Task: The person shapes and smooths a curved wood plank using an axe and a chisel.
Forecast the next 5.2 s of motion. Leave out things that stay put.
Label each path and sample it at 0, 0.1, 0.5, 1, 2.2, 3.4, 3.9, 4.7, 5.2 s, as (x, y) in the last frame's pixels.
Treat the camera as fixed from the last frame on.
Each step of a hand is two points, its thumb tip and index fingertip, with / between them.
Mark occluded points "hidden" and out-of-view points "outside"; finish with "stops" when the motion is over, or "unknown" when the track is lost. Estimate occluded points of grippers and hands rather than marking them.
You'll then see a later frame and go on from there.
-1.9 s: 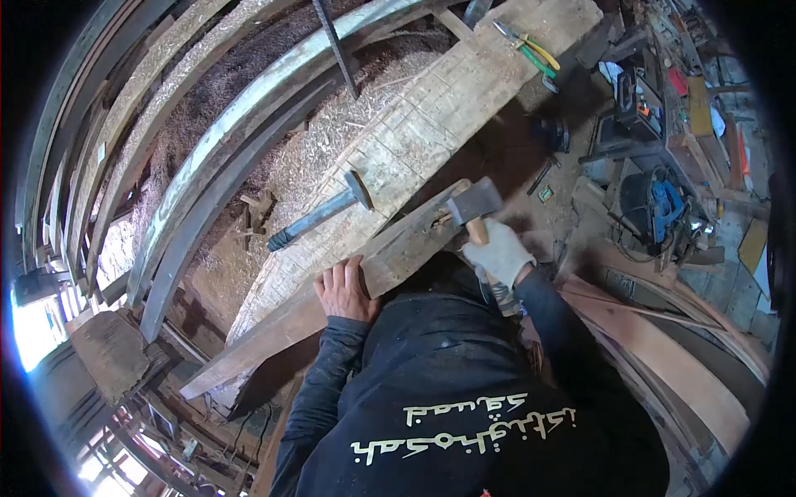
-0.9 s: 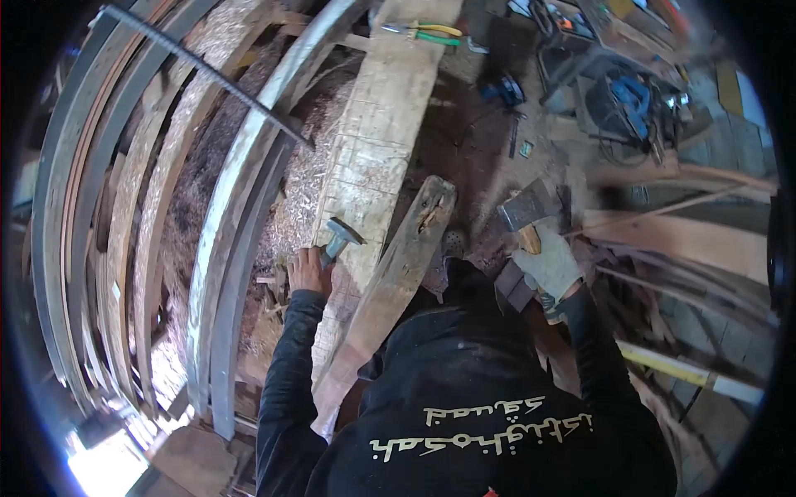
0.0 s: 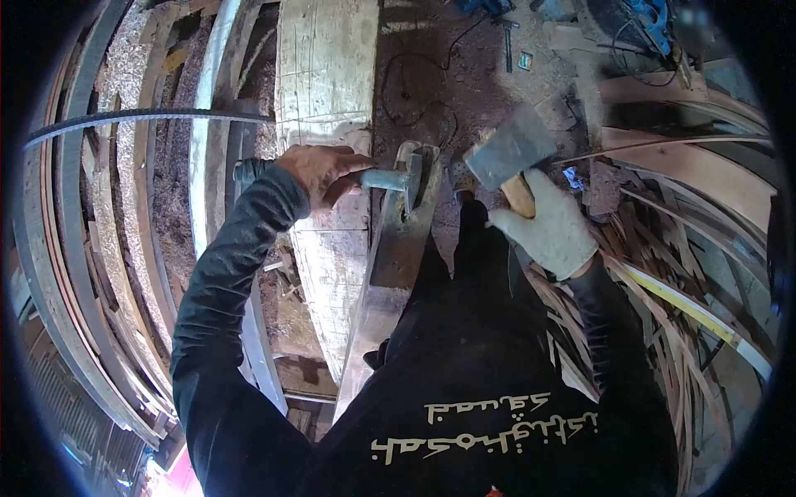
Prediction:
axe with wooden handle: (519, 190) (515, 166) (477, 125) (520, 68) (464, 180) (458, 203) (450, 220) (659, 163) (686, 190)
hammer-shaped metal chisel: (354, 178) (354, 175) (355, 171) (350, 172) (334, 268) (344, 276) (339, 279) stops
left hand: (348, 186)/(369, 161) (349, 185)/(374, 162) (349, 176)/(376, 158) (347, 178)/(375, 160) (370, 298)/(332, 270) (377, 294)/(345, 280) (376, 295)/(337, 282) (375, 294)/(345, 287) (374, 298)/(343, 291)
right hand: (495, 215)/(518, 187) (490, 191)/(512, 162) (462, 145)/(481, 127) (494, 99)/(492, 78) (455, 207)/(460, 208) (456, 228)/(460, 215) (441, 247)/(451, 218) (547, 198)/(537, 201) (500, 207)/(514, 197)

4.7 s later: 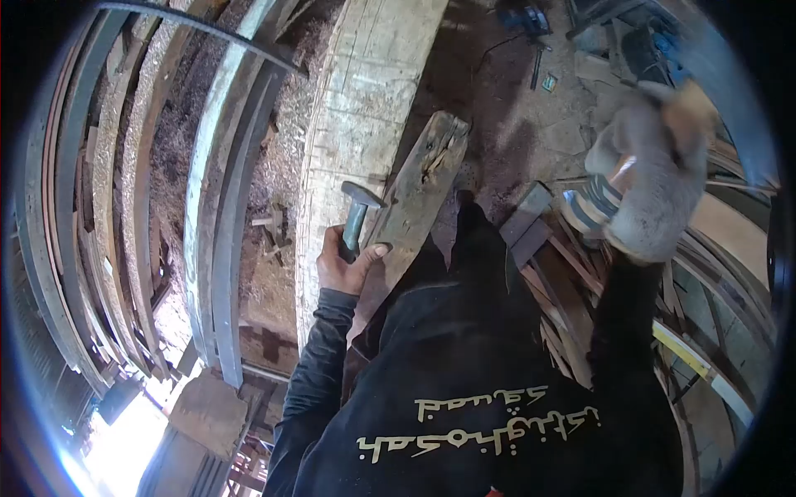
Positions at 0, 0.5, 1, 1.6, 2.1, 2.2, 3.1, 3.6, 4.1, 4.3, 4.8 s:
axe with wooden handle: (684, 124) (705, 137) (689, 164) (471, 196) (471, 187) (559, 111) (506, 163) (556, 190) (552, 220) (537, 200) (510, 164)
hammer-shaped metal chisel: (353, 226) (348, 227) (346, 227) (341, 229) (340, 229) (338, 230) (337, 236) (335, 215) (368, 152) stops
left hand: (383, 246)/(351, 236) (381, 250)/(346, 239) (381, 246)/(344, 236) (379, 248)/(341, 244) (377, 251)/(340, 247) (377, 252)/(340, 249) (369, 252)/(338, 253) (354, 218)/(341, 197) (381, 165)/(389, 144) stops
right hand: (597, 143)/(588, 146) (562, 136)/(569, 138) (538, 170)/(544, 160) (485, 209)/(492, 199) (491, 215)/(501, 198) (541, 161)/(555, 136) (514, 196)/(523, 177) (536, 222)/(550, 216) (527, 243)/(546, 237) (513, 230)/(538, 219) (516, 208)/(532, 192)

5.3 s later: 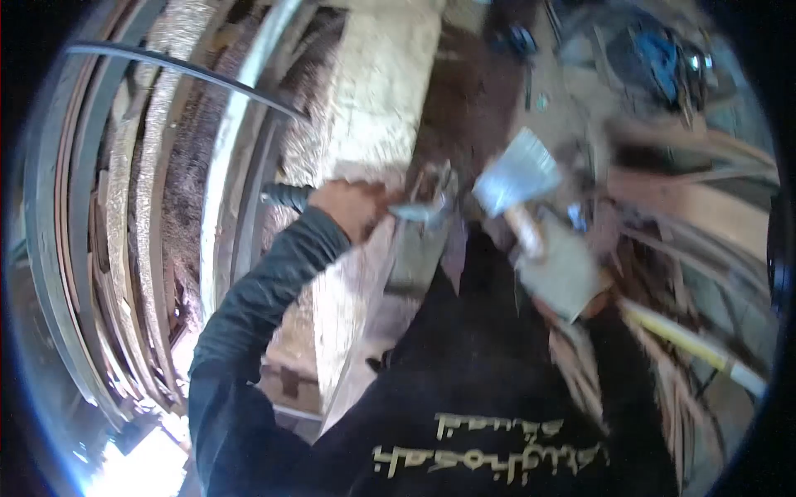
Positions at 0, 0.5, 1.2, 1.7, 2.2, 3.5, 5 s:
axe with wooden handle: (522, 217) (569, 216) (580, 203) (588, 192) (487, 203) (397, 56) (400, 55)
hammer-shaped metal chisel: (368, 205) (372, 203) (366, 215) (366, 219) (386, 208) (413, 108) hidden
curved wooden plank: (392, 298) (392, 298) (392, 298) (392, 298) (392, 298) (372, 345) (352, 378)
left hand: (383, 217)/(394, 198) (385, 215)/(396, 193) (384, 225)/(389, 204) (379, 222)/(388, 206) (369, 208)/(372, 176) (421, 327)/(360, 331) (394, 351)/(368, 378)
right hand: (525, 250)/(537, 239) (545, 263)/(563, 244) (639, 202)/(646, 179) (558, 233)/(565, 219) (454, 268)/(474, 237) (421, 57)/(385, 38) (434, 300)/(398, 260)

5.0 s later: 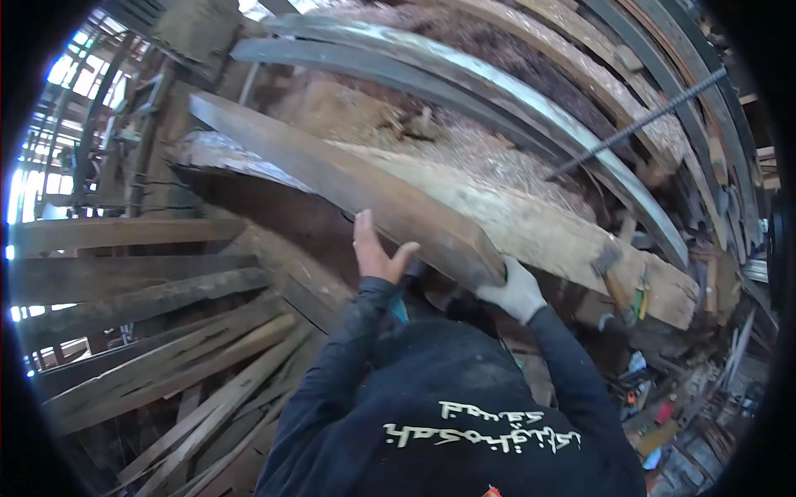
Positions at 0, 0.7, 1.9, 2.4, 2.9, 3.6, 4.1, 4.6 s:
curved wooden plank: (363, 194) (408, 213) (417, 197) (402, 211) (393, 193) (323, 154) stops
left hand: (416, 248)/(376, 216) (449, 261)/(450, 252) (504, 272)/(481, 263) (475, 295)/(469, 282) (434, 274)/(431, 270) (342, 132)/(292, 150) (325, 142)/(286, 162) (319, 158)/(308, 178)
right hand: (481, 292)/(499, 261) (495, 288)/(491, 280) (534, 242)/(505, 261) (498, 286)/(495, 278) (501, 283)/(509, 260) (477, 274)/(499, 246) (480, 272)/(492, 245) (491, 283)/(497, 237)

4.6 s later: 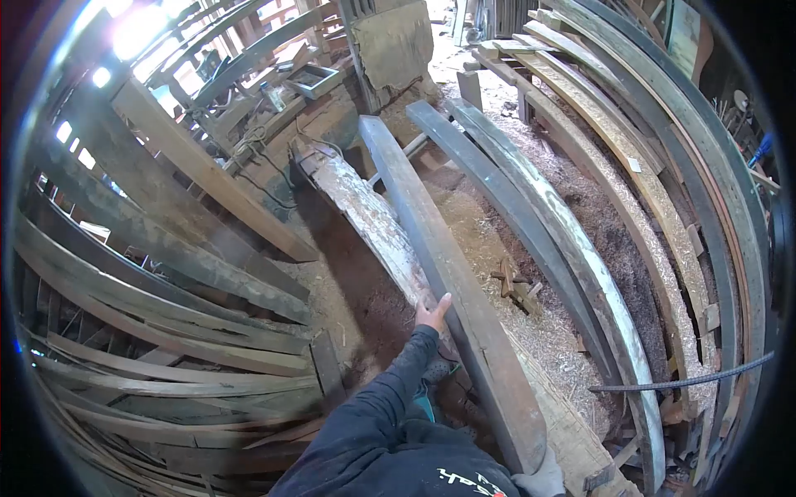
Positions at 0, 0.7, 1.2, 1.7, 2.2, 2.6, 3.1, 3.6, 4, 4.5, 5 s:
curved wooden plank: (456, 292) (475, 277) (480, 343) (486, 352) (462, 303) (441, 264) (476, 330) (494, 366) (459, 325) (444, 284) (465, 344)
left hand: (448, 294)/(421, 294) (490, 264)/(451, 230) (498, 330)/(467, 299) (506, 360)/(468, 334) (458, 337)/(428, 315) (363, 282)/(347, 273) (396, 305)/(390, 286) (496, 309)/(498, 276) (479, 348)/(454, 319) (442, 291)/(404, 279) (383, 236)/(360, 231)
right hand: (520, 475)/(543, 444) (537, 459)/(569, 431) outside outside (525, 485)/(564, 456) (459, 424)/(493, 392) (499, 392)/(516, 387) (572, 452)/(588, 444) (573, 424)/(589, 402) (516, 409)/(540, 379) (622, 343)/(641, 321)

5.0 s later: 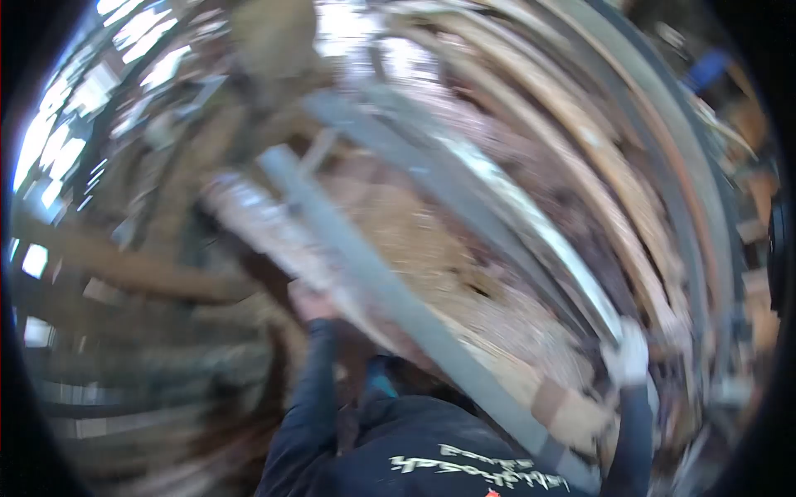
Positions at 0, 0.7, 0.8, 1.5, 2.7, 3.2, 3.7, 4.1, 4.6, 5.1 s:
curved wooden plank: (409, 313) (409, 313) (409, 313) (409, 313) (409, 313) (409, 313) (409, 313) (409, 313) (400, 290) (370, 301)
long ribbed steel crowbar: (665, 341) (671, 334) (660, 344) (658, 387) (434, 292) (357, 215) (390, 298) (405, 293) (431, 302) (414, 332)
left hand: (328, 281)/(299, 279) (344, 414)/(319, 411) (347, 422)/(323, 417) (370, 353)/(358, 338) (420, 286)/(423, 271) (372, 232)/(370, 222) (382, 292)/(383, 282) (361, 306)/(363, 279) (426, 323)/(440, 315) (397, 360)/(420, 340)
right hand: (609, 346)/(624, 322) (660, 327)/(662, 325) (649, 350)/(651, 343) (643, 385)/(653, 379) (612, 433)/(629, 401) (564, 224)/(566, 165) (495, 425)/(512, 420) (501, 420)/(521, 421) (524, 403)/(544, 400) (521, 420)/(542, 415)

